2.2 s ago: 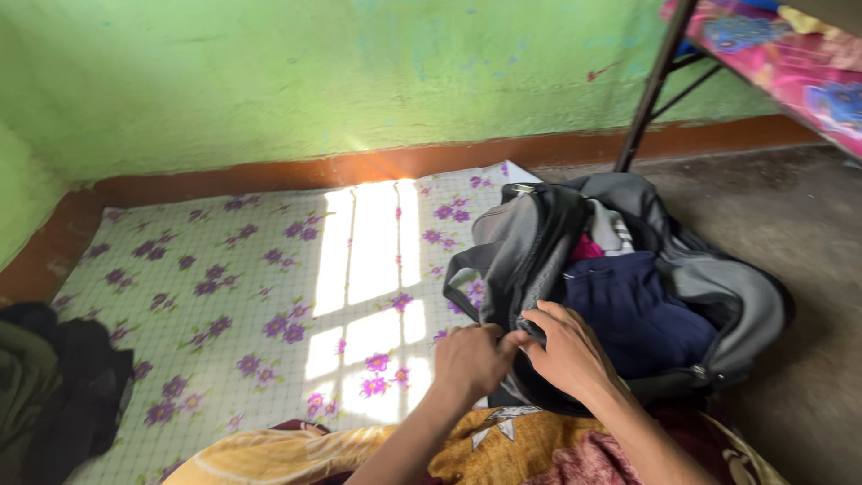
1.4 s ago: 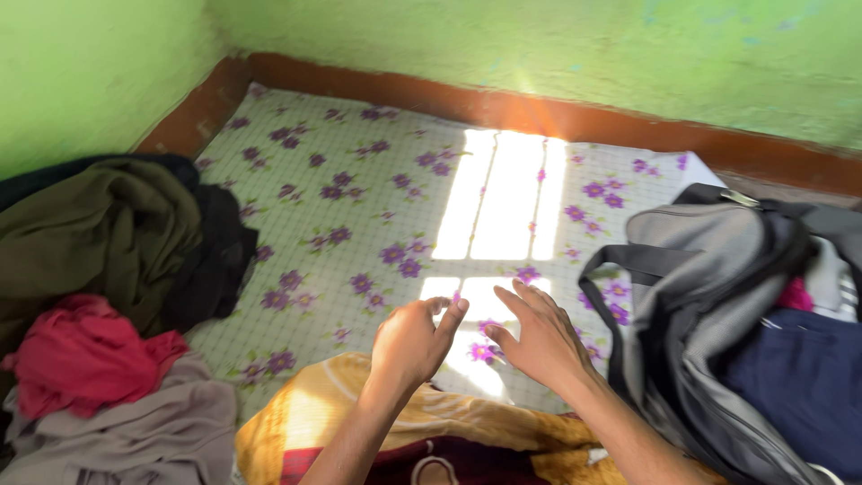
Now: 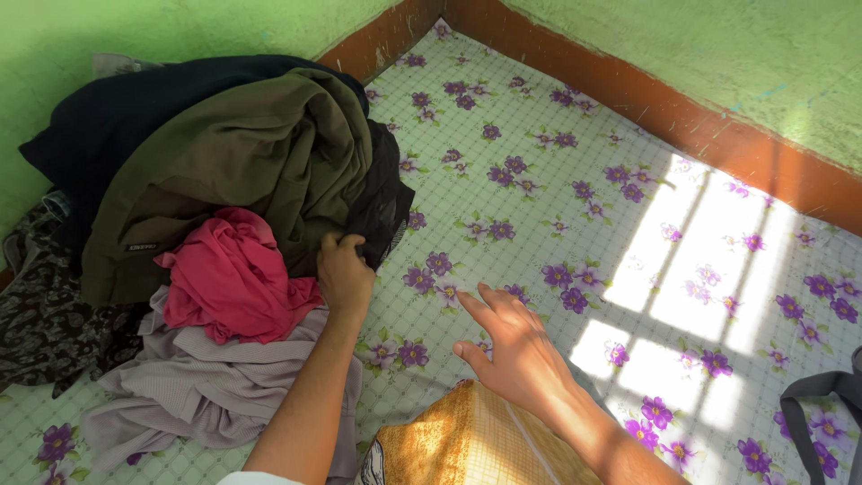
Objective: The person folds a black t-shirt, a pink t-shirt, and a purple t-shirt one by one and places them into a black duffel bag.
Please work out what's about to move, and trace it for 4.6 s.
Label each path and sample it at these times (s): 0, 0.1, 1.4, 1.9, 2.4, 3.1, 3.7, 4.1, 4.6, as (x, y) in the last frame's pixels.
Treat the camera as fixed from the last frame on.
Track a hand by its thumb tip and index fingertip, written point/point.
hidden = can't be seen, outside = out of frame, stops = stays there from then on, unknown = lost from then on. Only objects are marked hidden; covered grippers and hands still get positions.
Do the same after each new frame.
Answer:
black t-shirt with white lettering: (382, 195) (381, 196) outside outside outside outside outside outside outside
left hand: (365, 261)/(360, 242) (382, 268)/(377, 251) outside unknown
right hand: (458, 351)/(460, 288) (471, 355)/(475, 296) outside outside outside outside outside unknown

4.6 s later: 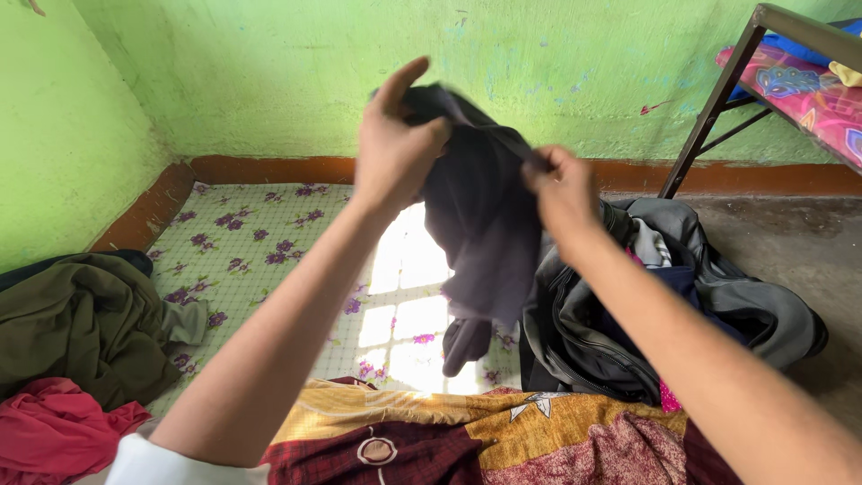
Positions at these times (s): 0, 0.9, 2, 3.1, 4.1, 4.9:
black t-shirt with white lettering: (482, 216) (450, 213) (479, 215) (440, 291) (443, 289) (439, 284)
left hand: (435, 123)/(424, 58) (437, 144)/(415, 125) (241, 123)/(239, 113) (385, 230)/(376, 220) (364, 232)/(352, 223) (362, 191)/(352, 175)
right hand: (522, 169)/(521, 158) (574, 140)/(577, 121) (692, 118)/(692, 117) (464, 224)/(466, 214) (416, 349)/(418, 324) (406, 346)/(412, 314)

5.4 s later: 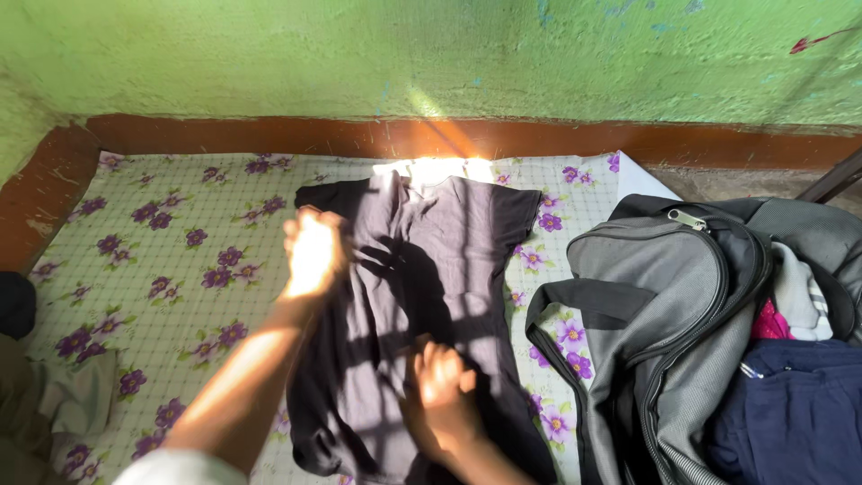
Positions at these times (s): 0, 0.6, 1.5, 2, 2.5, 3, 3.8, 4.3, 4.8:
black t-shirt with white lettering: (418, 323) (409, 334) (432, 344) (412, 353) (405, 362) (418, 381) (437, 389) (437, 345) (454, 357)
left hand: (341, 242)/(336, 229) (520, 455)/(507, 431) (528, 473)/(525, 462) (472, 457)/(471, 438) outside/(480, 474) (366, 473)/(324, 450) (327, 321)/(307, 328) (337, 250)/(324, 261) (439, 237)/(435, 221)
right hand: (406, 401)/(415, 362) (512, 347)/(504, 336) (528, 224)/(544, 212) (448, 285)/(450, 268) (474, 439)/(485, 400) outside outside outside/(357, 480) (409, 469)/(413, 464)

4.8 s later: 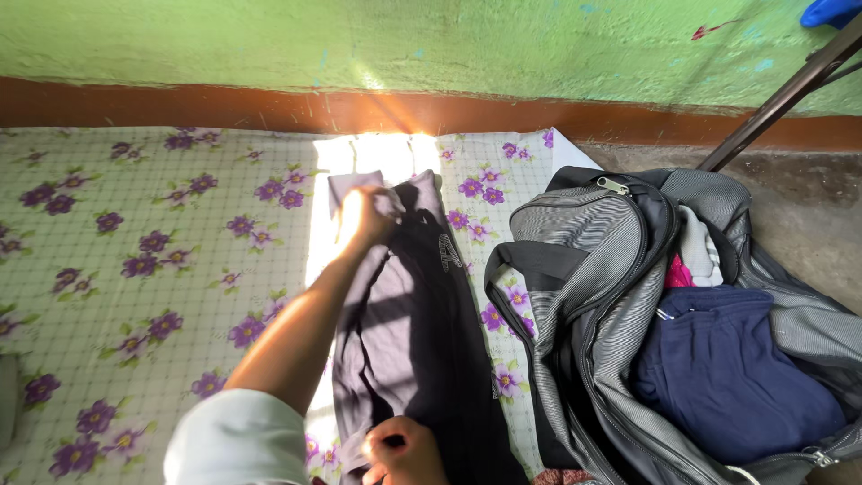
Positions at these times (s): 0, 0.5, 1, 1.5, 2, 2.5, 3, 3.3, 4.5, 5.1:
black t-shirt with white lettering: (411, 330) (413, 355) (405, 355) (416, 358) (434, 436) (439, 474) (407, 361) (409, 345) (421, 376) (418, 367)
left hand: (390, 212)/(386, 196) (365, 377)/(345, 352) (377, 465)/(350, 450) (410, 463)/(402, 462) outside outside (364, 351)/(341, 344) (378, 404)/(350, 386) (375, 313)/(374, 307) (358, 293)/(344, 272)
right hand: (371, 443)/(374, 438) outside/(410, 474) (470, 474)/(503, 443) (476, 447)/(470, 433) outside/(530, 476) outside (455, 338)/(479, 313) (467, 413)/(489, 377) (468, 315)/(469, 301) (463, 290)/(475, 264)

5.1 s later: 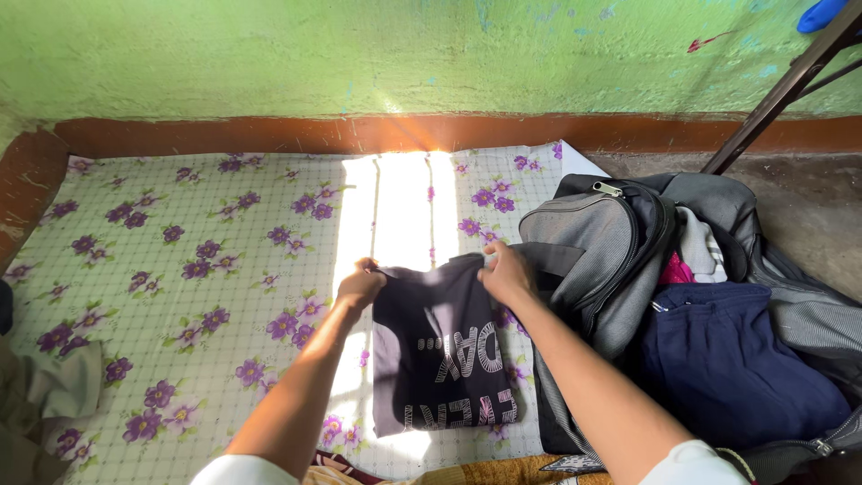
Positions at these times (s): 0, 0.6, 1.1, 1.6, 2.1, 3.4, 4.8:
black t-shirt with white lettering: (439, 348) (445, 344) (681, 439) outside outside outside (713, 328)
left hand: (384, 282)/(373, 265) (459, 289)/(467, 275) outside (698, 397)/(652, 365) (729, 368)/(685, 392) outside (654, 264)/(661, 215)
right hand: (478, 276)/(489, 253) (493, 305)/(492, 318) (762, 444)/(658, 390) outside outside outside (729, 287)/(756, 247)

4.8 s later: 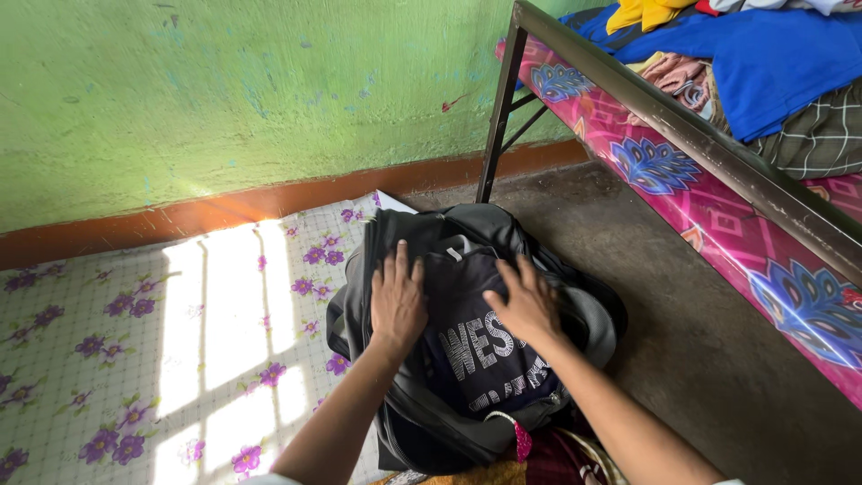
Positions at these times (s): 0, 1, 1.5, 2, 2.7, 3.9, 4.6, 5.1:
left hand: (420, 296)/(415, 256) (471, 306)/(480, 282) (467, 319)/(452, 282) (513, 424)/(525, 402) (496, 375)/(486, 317) (431, 315)/(412, 303) (391, 363)/(385, 344) (264, 404)/(255, 375)
right hand: (487, 299)/(501, 263) (488, 311)/(491, 300) (488, 324)/(510, 286) (550, 376)/(566, 337) (498, 392)/(509, 322) (484, 403)/(443, 358) (400, 398)/(399, 350) (277, 431)/(279, 365)

